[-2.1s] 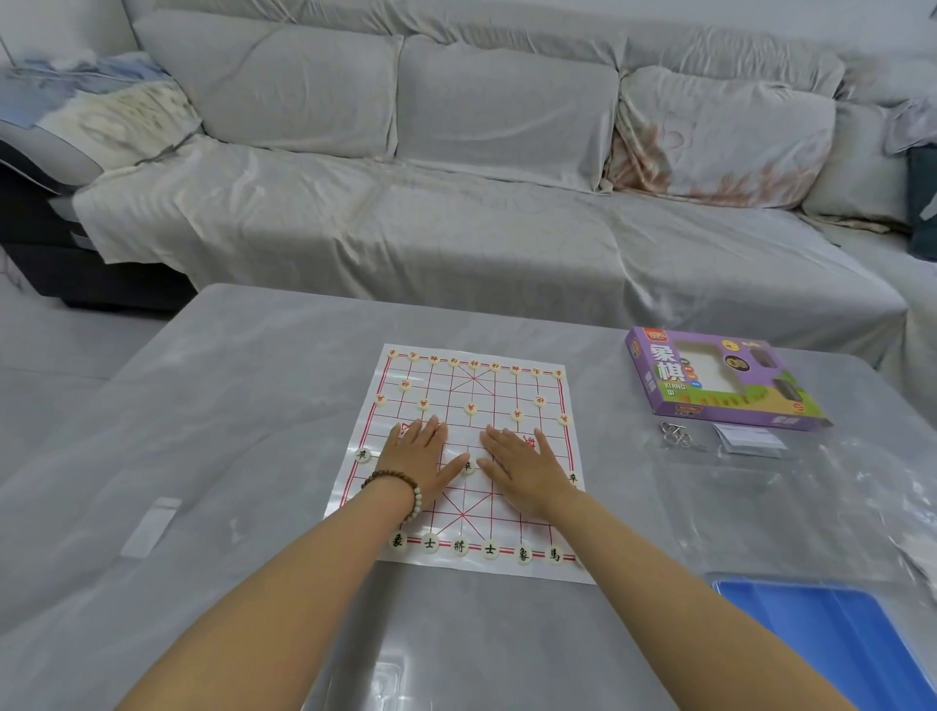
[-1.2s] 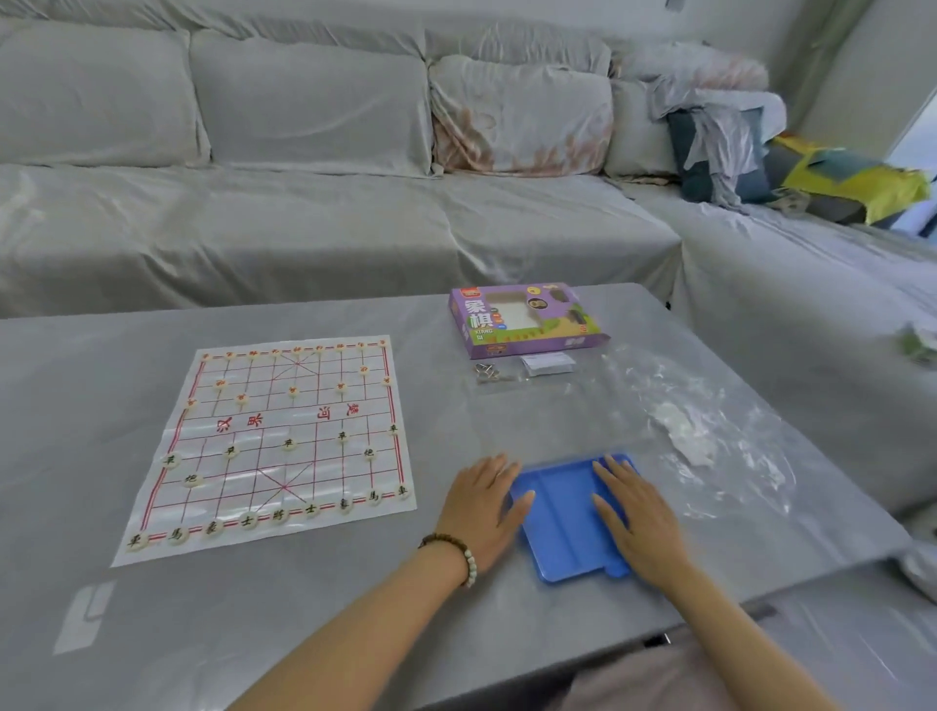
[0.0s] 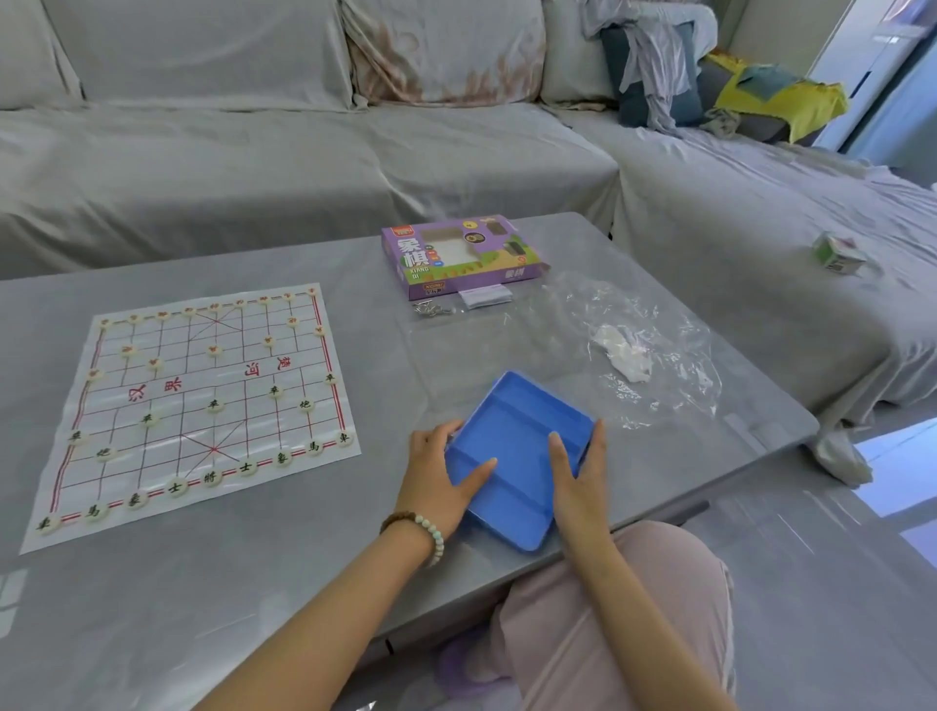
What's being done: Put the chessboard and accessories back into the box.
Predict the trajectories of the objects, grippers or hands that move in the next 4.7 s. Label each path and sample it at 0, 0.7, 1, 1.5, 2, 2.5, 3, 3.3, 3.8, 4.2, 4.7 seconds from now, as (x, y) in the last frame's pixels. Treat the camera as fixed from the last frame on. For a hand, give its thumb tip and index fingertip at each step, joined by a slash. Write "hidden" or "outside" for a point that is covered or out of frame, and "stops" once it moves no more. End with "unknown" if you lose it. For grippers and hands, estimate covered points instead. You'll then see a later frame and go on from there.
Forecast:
blue plastic case: (520, 457) (439, 404) (422, 365) (361, 323) (362, 317) (385, 324) (510, 318) (534, 299) (479, 379) (464, 390) (465, 386)
folded white paper leaflet: (485, 296) (485, 296) (485, 296) (485, 296) (481, 302) (484, 334) (488, 350) (491, 361) hidden hidden hidden
clear plastic insert tray: (483, 352) (483, 352) (483, 352) (483, 352) (483, 352) (483, 352) (483, 352) (483, 352) (501, 408) (482, 417) (478, 414)
left hand: (492, 453)/(460, 420) (413, 407)/(387, 377) (399, 371)/(369, 348) (338, 332)/(307, 317) (342, 328)/(312, 313) (360, 334)/(325, 320) (448, 336)/(434, 338) (456, 385)/(441, 348) (423, 370)/(378, 349) (439, 355)/(384, 328) (439, 359)/(398, 323)
right hand: (557, 434)/(589, 414) (487, 395)/(468, 391) (474, 358)/(452, 358) (472, 352)/(472, 369) (473, 298)/(521, 275) (503, 325)/(513, 320) (529, 312)/(531, 313) (561, 282)/(562, 275) (504, 352)/(502, 339) (487, 381)/(491, 351) (419, 302)/(427, 299)

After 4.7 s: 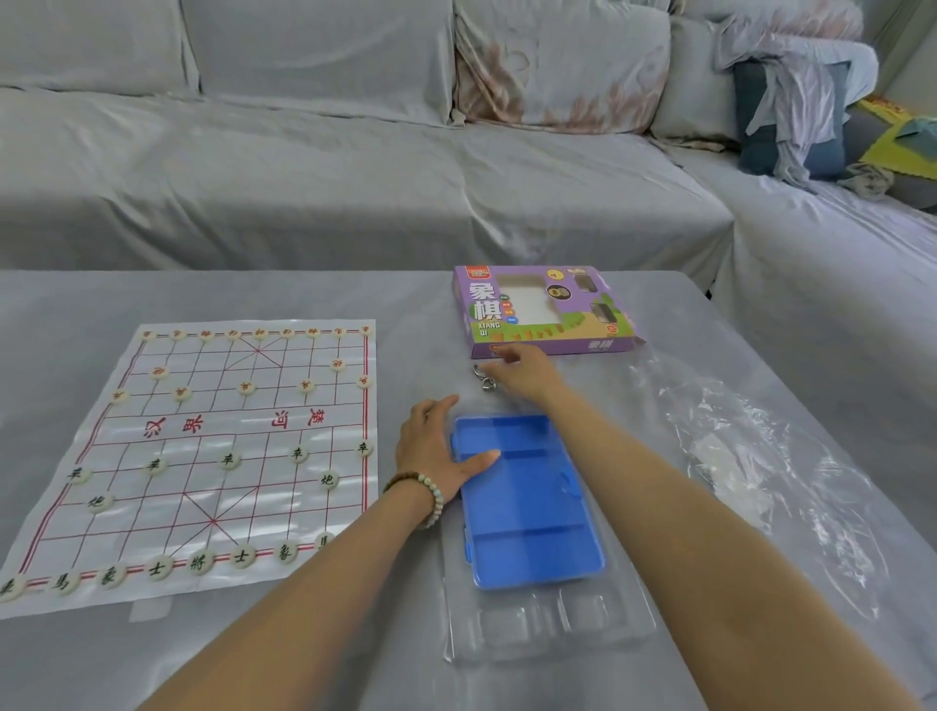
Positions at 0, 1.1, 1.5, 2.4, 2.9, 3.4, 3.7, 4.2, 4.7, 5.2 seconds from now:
blue plastic case: (524, 498) (524, 498) (524, 498) (524, 498) (524, 498) (524, 498) (524, 498) (522, 495) (654, 402) (722, 398)
clear plastic insert tray: (539, 535) (539, 535) (539, 535) (539, 535) (539, 535) (539, 535) (539, 535) (532, 533) (647, 431) (710, 421)
metal wire puzzle: (485, 378) (600, 594) (587, 614) (587, 614) (587, 614) (587, 614) (587, 614) (585, 609) (675, 501) (721, 485)
metal wire puzzle: (498, 379) (498, 379) (498, 379) (479, 390) (515, 515) (512, 639) (512, 639) (498, 624) (600, 474) (657, 448)
left hand: (495, 448)/(453, 391) (503, 486)/(465, 434) (478, 464)/(451, 419) (444, 421)/(425, 396) (438, 433)/(422, 414) (445, 490)/(422, 456) (473, 521)/(432, 472) (474, 546)/(440, 487) (587, 393)/(544, 346) (587, 363)/(565, 333)
right hand: (482, 366)/(492, 360) (595, 574)/(597, 584) (596, 480)/(593, 477) (470, 396)/(474, 388) (494, 510)/(505, 502) (543, 555)/(545, 554) (565, 545)/(584, 494) (567, 528)/(585, 507) (693, 451)/(720, 421) (759, 438)/(790, 420)

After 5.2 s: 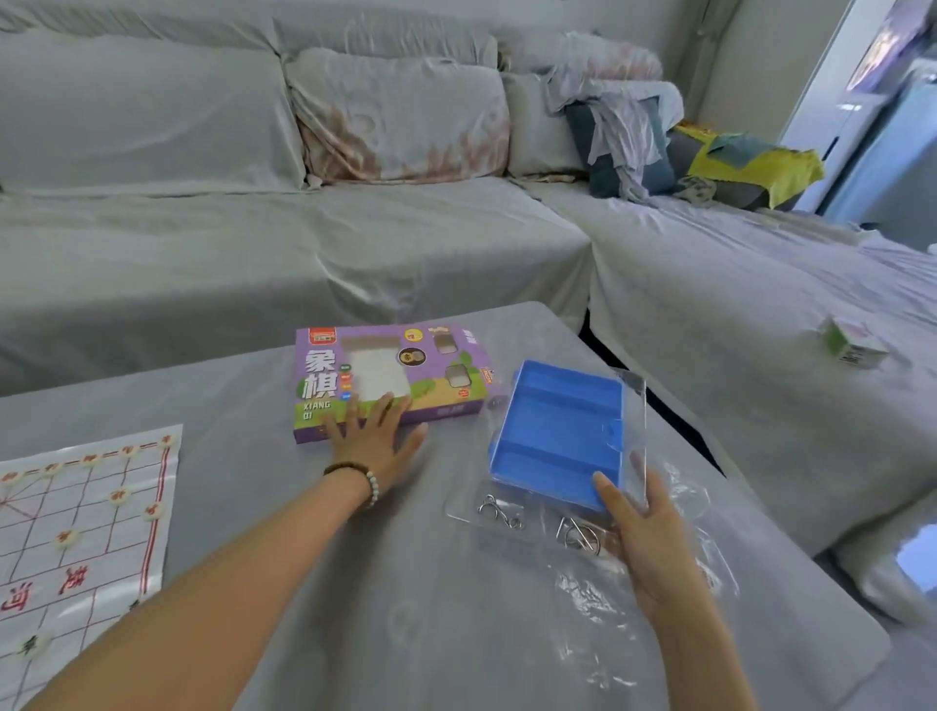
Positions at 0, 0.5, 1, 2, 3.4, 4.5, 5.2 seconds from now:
blue plastic case: (562, 435) (581, 409) (591, 487) outside outside outside (449, 663)
purple chess box: (391, 377) (396, 429) (363, 515) (321, 543) (315, 568) (288, 574) (373, 589)
clear plastic insert tray: (556, 463) (575, 443) (591, 529) outside outside outside outside
metal wire puzzle: (578, 534) (597, 524) (644, 630) outside outside outside outside
metal wire puzzle: (499, 512) (510, 493) (535, 625) outside outside outside outside
left hand: (426, 425)/(407, 394) (433, 468)/(432, 422) (382, 673)/(393, 576) (292, 576)/(309, 569) (302, 619)/(336, 619) outside/(295, 587) (350, 625)/(366, 628)
right hand: (594, 477)/(627, 446) (614, 471)/(640, 435) (644, 563)/(661, 499) outside/(556, 704) outside/(614, 709) outside/(553, 659) (489, 685)/(494, 603)

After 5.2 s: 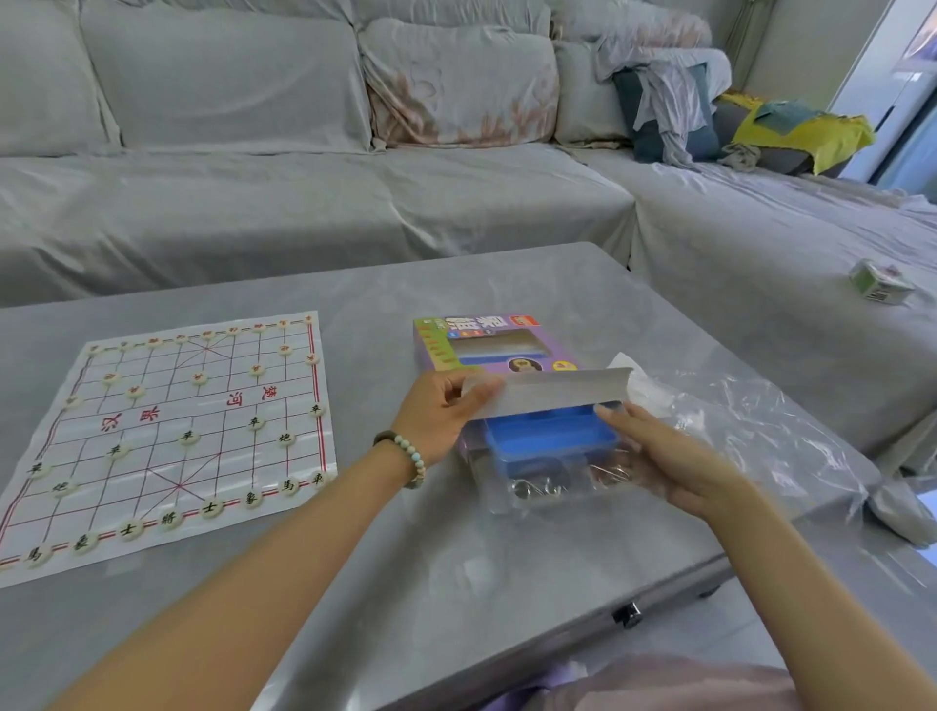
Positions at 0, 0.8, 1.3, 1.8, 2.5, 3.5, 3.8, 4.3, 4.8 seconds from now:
blue plastic case: (548, 432) (508, 383) (482, 351) (446, 414) (440, 423) (441, 426) (441, 428) (471, 364) (438, 338)
purple chess box: (505, 367) (553, 293) (532, 316) (462, 354) (446, 368) (444, 383) (444, 385) (497, 347) (460, 343)
clear plastic insert tray: (556, 469) (556, 314) hidden hidden hidden hidden hidden hidden hidden
metal wire puzzle: (611, 471) (563, 332) (531, 239) (418, 294) (407, 314) (411, 317) (411, 316) (499, 250) (508, 288)
metal wire puzzle: (534, 488) (550, 370) (560, 289) (515, 309) (509, 327) (511, 326) (510, 326) (567, 295) (533, 324)
left hand: (494, 380)/(500, 390) (502, 261)/(511, 278) (512, 242)/(511, 236) (396, 250)/(402, 235) (375, 220)/(381, 231) (371, 237)/(394, 250) (367, 249)/(394, 239) (378, 286)/(364, 275) (426, 397)/(383, 361)
right hand: (587, 414)/(579, 397) (495, 395)/(580, 329) (577, 298)/(592, 296) (557, 254)/(556, 247) (553, 238)/(555, 241) (557, 253)/(534, 268) (552, 248)/(530, 269) (597, 256)/(603, 264) (562, 327)/(543, 327)

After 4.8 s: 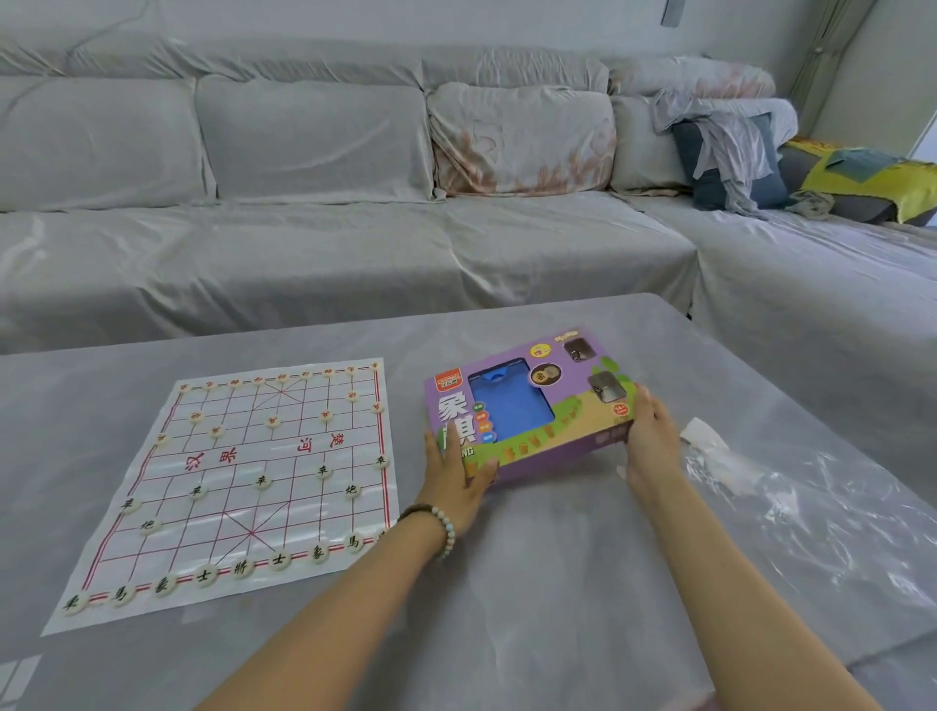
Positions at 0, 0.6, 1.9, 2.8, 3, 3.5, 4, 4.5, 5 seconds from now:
blue plastic case: (509, 399) (525, 376) (585, 319) stops
purple chess box: (533, 406) (539, 383) (596, 330) stops
clear plastic wrap: (820, 528) (820, 528) (820, 528) (554, 454) (573, 444) (543, 436) (564, 451) (546, 437) outside
white tissue: (720, 456) (720, 456) (720, 456) (720, 456) (720, 456) (720, 456) (684, 440) (580, 433) outside
left hand: (493, 457)/(449, 416) (504, 410)/(473, 377) (584, 419)/(562, 399) (538, 393)/(492, 397) (619, 413)/(585, 416) (554, 399)/(560, 423) (590, 421)/(589, 451) (571, 381)/(559, 405) outside/(48, 414)
right hand: (636, 391)/(615, 389) (562, 411)/(569, 384) (823, 453)/(818, 449) (668, 418)/(656, 386) (643, 415)/(606, 391) (596, 415)/(546, 412) (694, 461)/(682, 452) (618, 399)/(552, 440) outside

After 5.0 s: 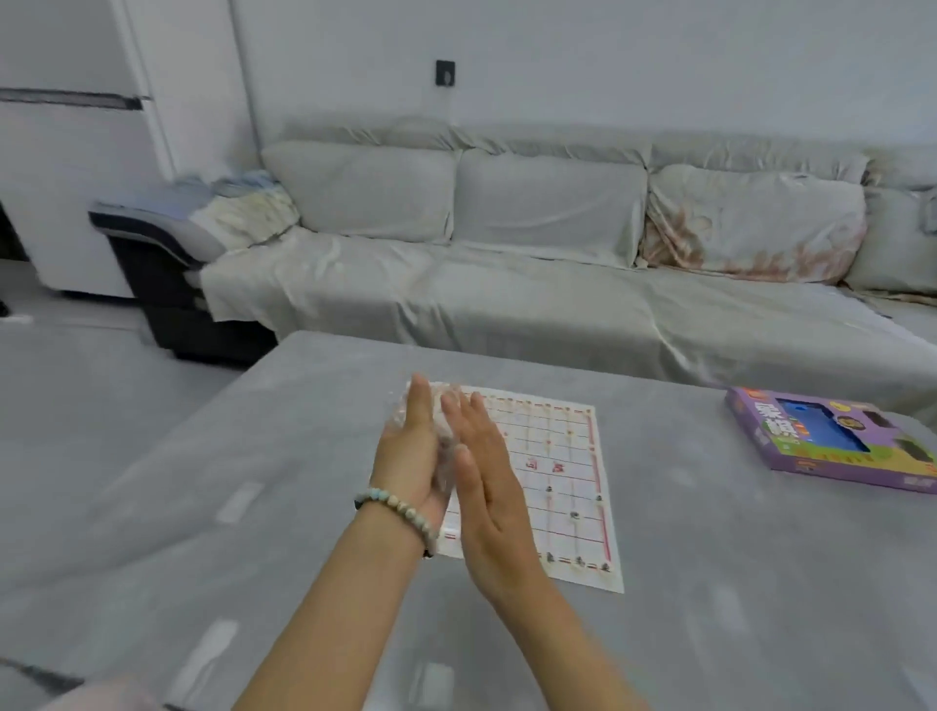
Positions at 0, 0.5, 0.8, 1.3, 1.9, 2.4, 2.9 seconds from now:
clear plastic wrap: (425, 422) outside outside outside outside outside hidden
white tissue: (442, 410) outside outside outside hidden hidden hidden
left hand: (427, 370)/(461, 391) outside outside outside outside outside outside
right hand: (461, 440)/(442, 392) outside outside outside outside outside outside

